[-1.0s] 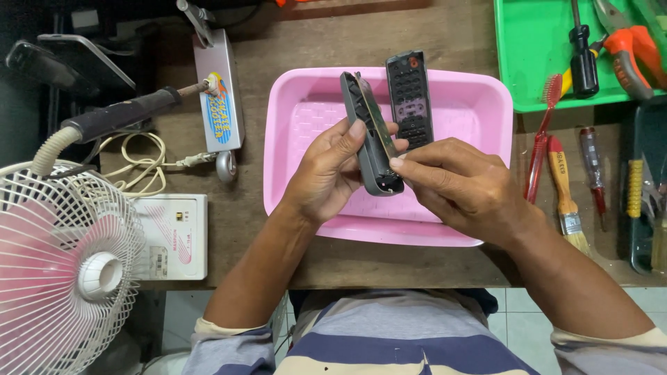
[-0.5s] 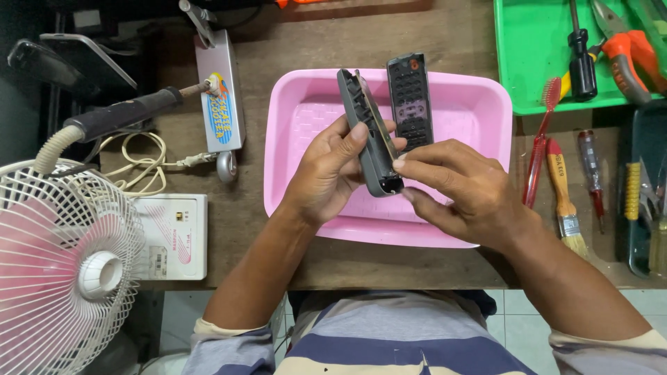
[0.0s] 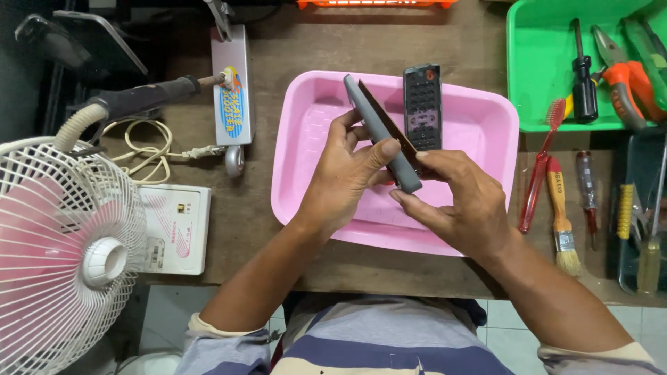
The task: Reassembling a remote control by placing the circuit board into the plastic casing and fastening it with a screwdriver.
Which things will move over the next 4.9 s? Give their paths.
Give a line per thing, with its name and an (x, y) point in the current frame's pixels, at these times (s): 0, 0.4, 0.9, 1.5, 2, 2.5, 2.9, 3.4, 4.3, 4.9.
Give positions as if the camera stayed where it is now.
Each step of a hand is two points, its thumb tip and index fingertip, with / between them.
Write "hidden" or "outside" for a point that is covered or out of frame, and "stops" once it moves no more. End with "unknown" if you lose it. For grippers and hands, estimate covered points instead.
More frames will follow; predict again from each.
gray remote control back casing: (381, 133) (389, 119) (393, 130) (396, 132) (392, 127) (391, 130) (392, 127) (390, 124) (377, 119) (393, 124)
left hand: (392, 141)/(370, 110) (379, 137)/(369, 103) (391, 158)/(396, 143) (389, 155)/(394, 140) (369, 135)/(400, 129) (383, 158)/(397, 134) (379, 155)/(396, 132) (388, 155)/(396, 128) (385, 168)/(387, 128) (404, 191)/(397, 137)
right hand: (393, 195)/(423, 158) (428, 174)/(438, 150) (434, 182)/(430, 154) (420, 189)/(415, 164) (423, 185)/(412, 164) (423, 187)/(412, 167) (422, 185)/(414, 165) (416, 190)/(412, 167) (411, 183)/(410, 163) (591, 180)/(603, 171)

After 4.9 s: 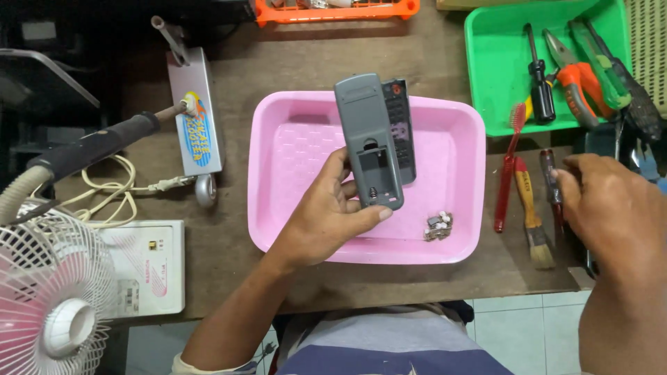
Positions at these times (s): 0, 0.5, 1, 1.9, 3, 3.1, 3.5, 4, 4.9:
gray remote control back casing: (369, 143) (380, 147) (381, 145) (386, 149) (399, 158) stops
clear and red tester screwdriver: (552, 190) (552, 190) (568, 174) (434, 184) (449, 168) (449, 168) (454, 169) (454, 170) (477, 175)
left hand: (386, 210)/(374, 154) (385, 211)/(376, 151) (386, 209)/(378, 151) (390, 212)/(385, 157) (391, 220)/(389, 161) (391, 220)/(388, 161) (391, 220)/(390, 167) (392, 219)/(391, 177) (391, 220)/(392, 178)
right hand: (559, 175)/(569, 165) (555, 177)/(575, 146) (593, 167)/(584, 151) (444, 193)/(436, 163) (454, 168)/(450, 153) (453, 169)/(450, 154) (456, 169)/(454, 154) (457, 170)/(456, 156) (482, 169)/(484, 152)

